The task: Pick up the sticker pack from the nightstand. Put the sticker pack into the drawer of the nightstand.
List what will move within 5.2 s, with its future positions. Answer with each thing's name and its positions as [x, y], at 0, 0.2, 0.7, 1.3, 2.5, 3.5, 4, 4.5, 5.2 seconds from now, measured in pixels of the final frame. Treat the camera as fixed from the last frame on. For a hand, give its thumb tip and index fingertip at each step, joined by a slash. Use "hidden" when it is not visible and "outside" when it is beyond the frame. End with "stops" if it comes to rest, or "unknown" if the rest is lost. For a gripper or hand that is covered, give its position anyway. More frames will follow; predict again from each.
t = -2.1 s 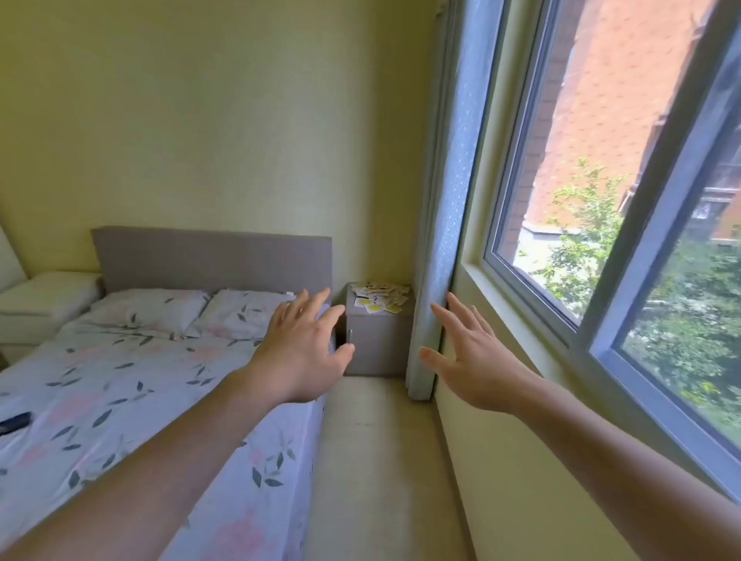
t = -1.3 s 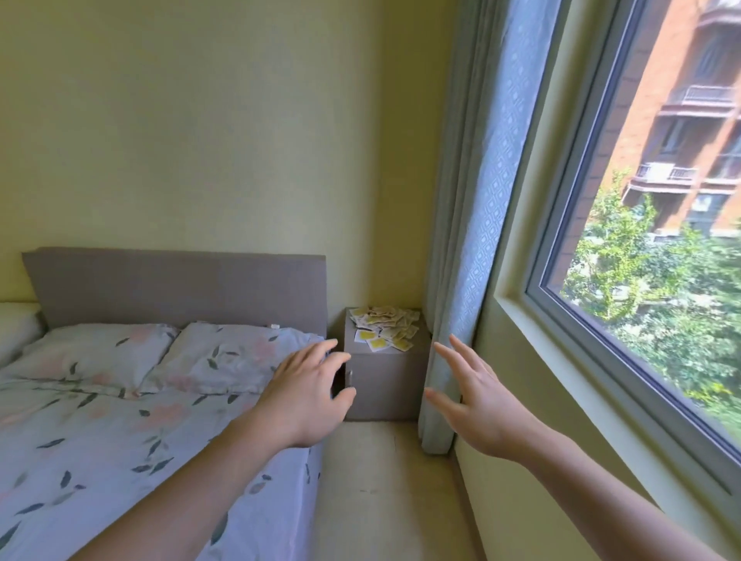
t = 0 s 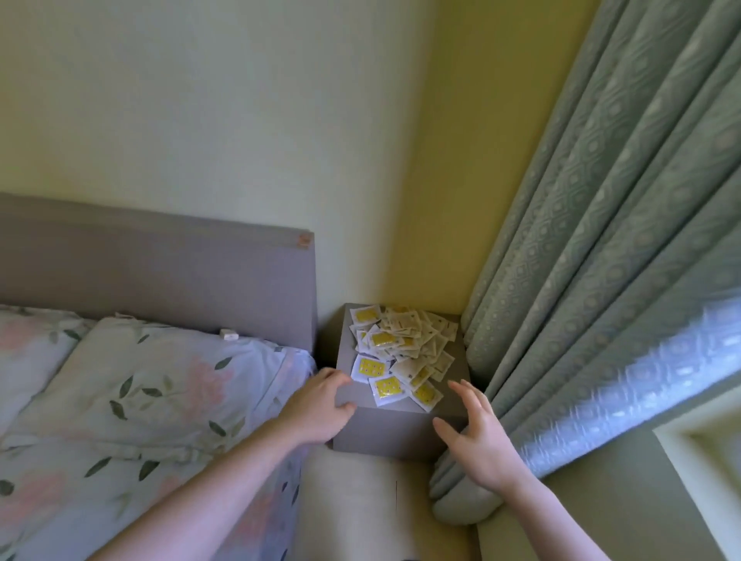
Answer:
yellow sticker pack: [382, 339] [382, 339] [382, 339] [382, 339] [403, 343] [381, 328] [356, 393] outside hidden
yellow sticker pack: hidden hidden hidden hidden hidden hidden [370, 398] outside hidden
sticker pack with printed white back: hidden hidden [411, 294] [396, 317] [432, 321] [431, 325] [410, 388] outside hidden
yellow sticker pack: hidden hidden hidden hidden [441, 328] [444, 326] [415, 367] [314, 530] hidden
left hand: [353, 405]/[349, 383] [373, 385]/[372, 369] [384, 332]/[378, 326] [376, 346]/[374, 337] [396, 351]/[400, 339] [384, 328]/[378, 328] [349, 391]/[353, 397] outside unknown
right hand: [438, 426]/[447, 385] [435, 396]/[444, 366] [420, 318]/[423, 305] [396, 330]/[397, 315] [436, 330]/[437, 329] [438, 332]/[441, 322] [415, 375]/[413, 378] [316, 536]/[324, 544] unknown

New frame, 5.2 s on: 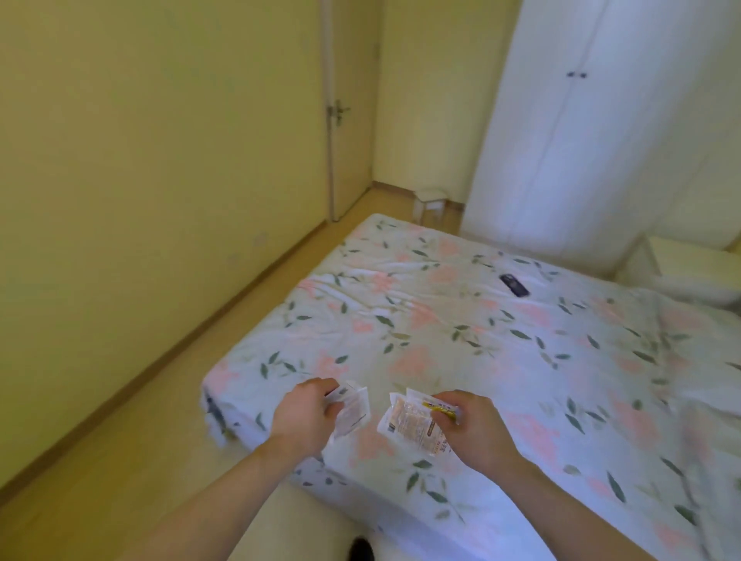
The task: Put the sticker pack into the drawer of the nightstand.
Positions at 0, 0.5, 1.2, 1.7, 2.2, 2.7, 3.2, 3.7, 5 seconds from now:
yellow sticker pack: [346, 406] [155, 323] [37, 259] [133, 185] [221, 141] [287, 122] [347, 121] [385, 113] [492, 114]
yellow sticker pack: [357, 416] [168, 331] [51, 266] [138, 192] [224, 147] [288, 127] [346, 125] [384, 117] [488, 117]
sticker pack with printed white back: [413, 425] [236, 321] [119, 255] [181, 201] [251, 157] [304, 136] [357, 134] [395, 124] [487, 132]
yellow sticker pack: [435, 405] [246, 300] [129, 239] [193, 190] [261, 150] [314, 131] [366, 131] [403, 120] [495, 130]
left hand: [336, 398]/[331, 406] [146, 324]/[145, 329] [28, 261]/[26, 267] [128, 184]/[121, 187] [222, 139]/[218, 143] [286, 121]/[284, 122] [348, 120]/[345, 121] [385, 112]/[385, 113] [493, 114]/[492, 115]
right hand: [436, 412]/[429, 406] [247, 306]/[241, 304] [128, 241]/[123, 242] [191, 190]/[196, 191] [259, 149]/[262, 150] [312, 131]/[315, 132] [363, 130]/[366, 131] [401, 121]/[401, 121] [493, 129]/[495, 132]

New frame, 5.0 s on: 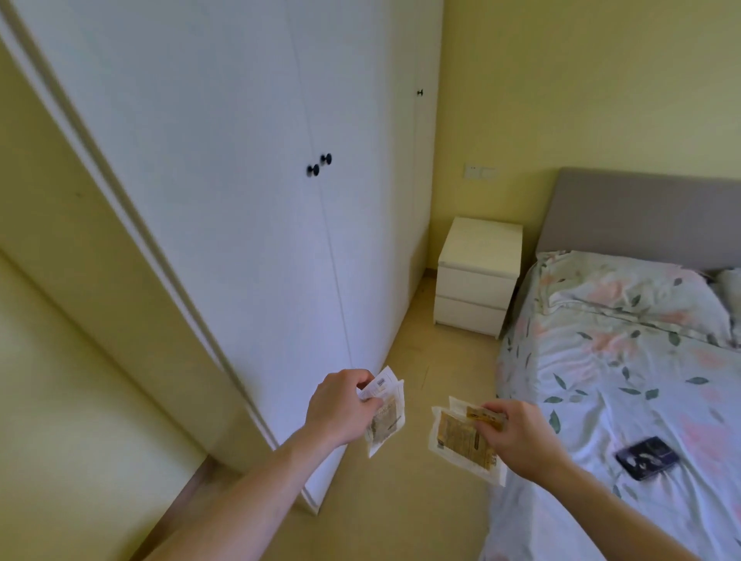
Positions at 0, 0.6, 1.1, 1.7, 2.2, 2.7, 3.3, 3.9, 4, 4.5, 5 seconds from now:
yellow sticker pack: [380, 401] [414, 284] [437, 228] [458, 210] [458, 202] [460, 212] [474, 212] [462, 239] [460, 244] stops
yellow sticker pack: [389, 419] [426, 296] [449, 237] [472, 212] [469, 202] [469, 211] [470, 226] [471, 239] stops
sticker pack with printed white back: [464, 443] [485, 304] [493, 248] [518, 214] [511, 204] [505, 213] [499, 219] [499, 237] [496, 243] stops
yellow sticker pack: [478, 415] [493, 286] [505, 236] [531, 207] [521, 198] [513, 208] [506, 216] [494, 234] [488, 240] stops
left hand: [381, 396]/[372, 400] [423, 275]/[417, 277] [448, 219]/[442, 220] [470, 198]/[469, 199] [470, 189]/[468, 190] [470, 201]/[465, 205] [477, 210]/[472, 209] [469, 238]/[475, 239] [470, 243]/[475, 243] [456, 272]/[457, 270] [449, 273]/[439, 271]
right hand: [474, 422]/[472, 416] [494, 285]/[487, 287] [505, 232]/[499, 233] [526, 200]/[526, 202] [516, 194]/[517, 193] [511, 204]/[510, 204] [505, 214]/[503, 213] [500, 235]/[498, 231] [496, 244]/[493, 239] [492, 262]/[491, 257] [497, 283]/[511, 283]

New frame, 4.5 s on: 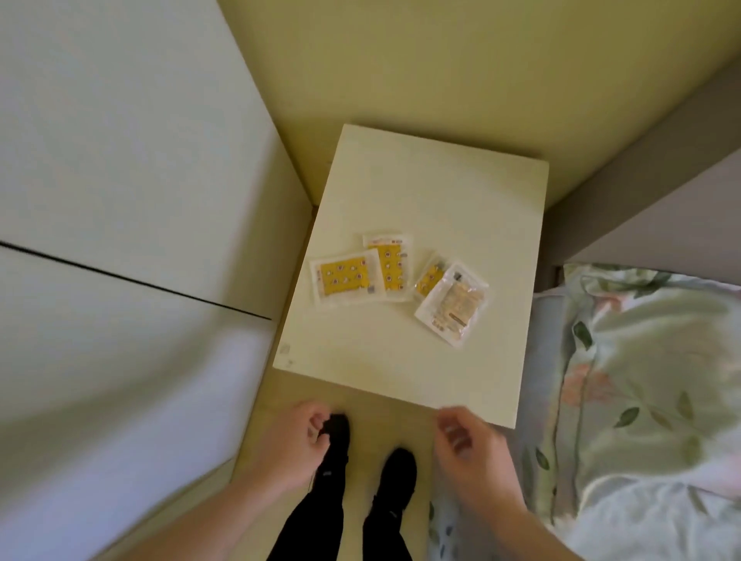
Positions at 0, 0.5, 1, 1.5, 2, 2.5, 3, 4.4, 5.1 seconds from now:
yellow sticker pack: [346, 278] [346, 278] [346, 278] [346, 278] [353, 276] [344, 293] [341, 459] [339, 454] hidden
yellow sticker pack: [390, 266] [390, 266] [390, 266] [390, 266] [390, 266] [390, 266] [390, 266] [388, 271] [331, 466]
sticker pack with printed white back: [454, 304] [454, 304] [454, 304] [454, 304] [454, 306] [463, 317] [400, 471] [399, 478] [399, 478]
yellow sticker pack: [432, 278] [432, 278] [432, 278] [432, 278] [432, 278] [432, 278] [432, 278] [438, 289] [412, 475]
white nightstand drawer: hidden hidden [380, 427] [364, 494] stops
left hand: [326, 433]/[329, 418] [319, 381]/[297, 350] [289, 426]/[286, 395] [285, 457]/[288, 449] [352, 292]/[336, 249] [334, 296]/[326, 301] [337, 455]/[334, 440] [386, 299]/[379, 230] [332, 453]/[336, 451]
right hand: [438, 432]/[433, 423] [449, 419]/[488, 403] [464, 482]/[483, 470] [451, 484]/[451, 496] [447, 307]/[494, 274] [457, 321]/[479, 306] [406, 478]/[408, 461] [439, 299]/[463, 264] [409, 472]/[413, 461]

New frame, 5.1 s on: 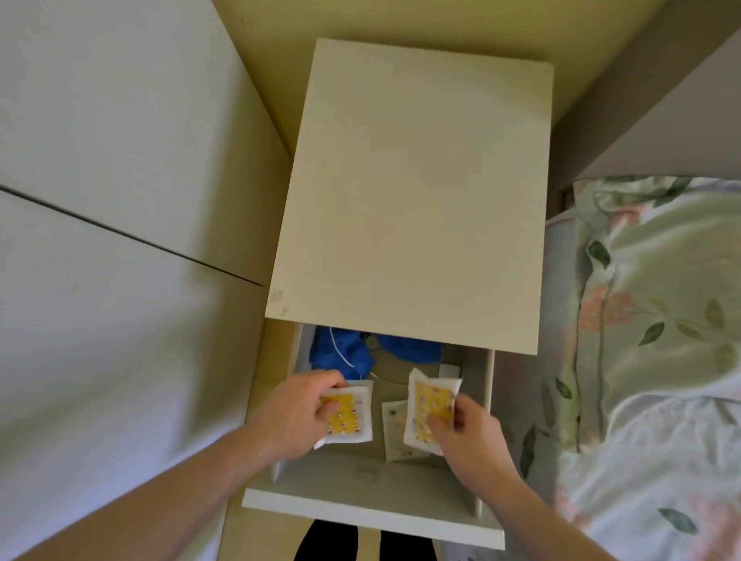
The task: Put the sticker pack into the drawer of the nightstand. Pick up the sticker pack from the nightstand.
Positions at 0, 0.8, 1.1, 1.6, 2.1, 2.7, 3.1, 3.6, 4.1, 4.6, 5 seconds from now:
yellow sticker pack: [343, 413] [352, 410] [353, 413] [359, 516] hidden hidden hidden hidden hidden hidden hidden
yellow sticker pack: [432, 412] [398, 427] [403, 433] [429, 545] hidden hidden hidden hidden hidden hidden hidden
left hand: [342, 400]/[346, 397] [338, 424]/[347, 389] [339, 441]/[358, 408] outside unknown
right hand: [428, 411]/[431, 400] [421, 463]/[419, 437] [422, 489]/[419, 440] outside unknown

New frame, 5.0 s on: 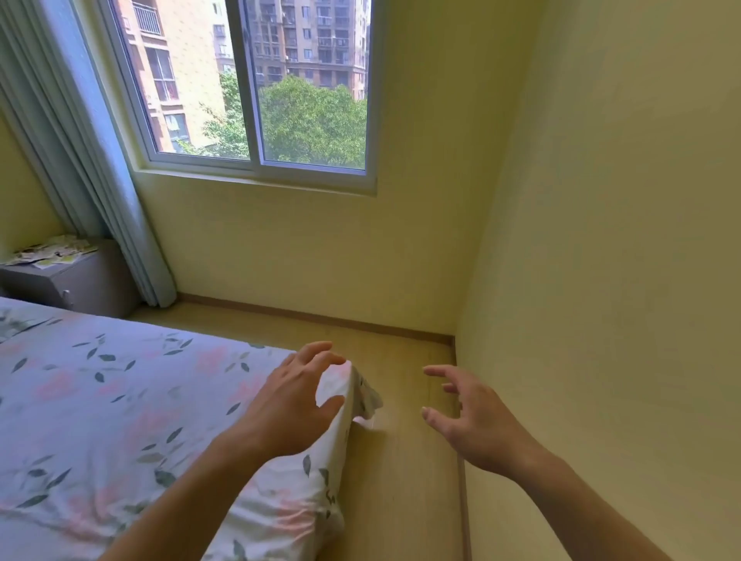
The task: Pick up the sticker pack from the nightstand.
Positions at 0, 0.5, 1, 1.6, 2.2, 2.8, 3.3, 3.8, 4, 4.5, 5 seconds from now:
left hand: [345, 393]/[347, 356] [329, 294]/[319, 275] [305, 245]/[297, 235] [313, 204]/[305, 197] [248, 196]/[237, 191] [169, 180]/[159, 177] [108, 182]/[100, 180] [64, 190]/[55, 188] [45, 192]/[38, 191] [33, 202]/[28, 204] [39, 235]/[32, 239]
right hand: [420, 408]/[423, 364] [389, 279]/[382, 257] [362, 226]/[357, 214] [347, 196]/[340, 188] [274, 179]/[263, 173] [198, 174]/[189, 170] [133, 174]/[125, 171] [92, 183]/[84, 182] [80, 184]/[73, 183] [55, 192]/[54, 193] [45, 222]/[49, 224]

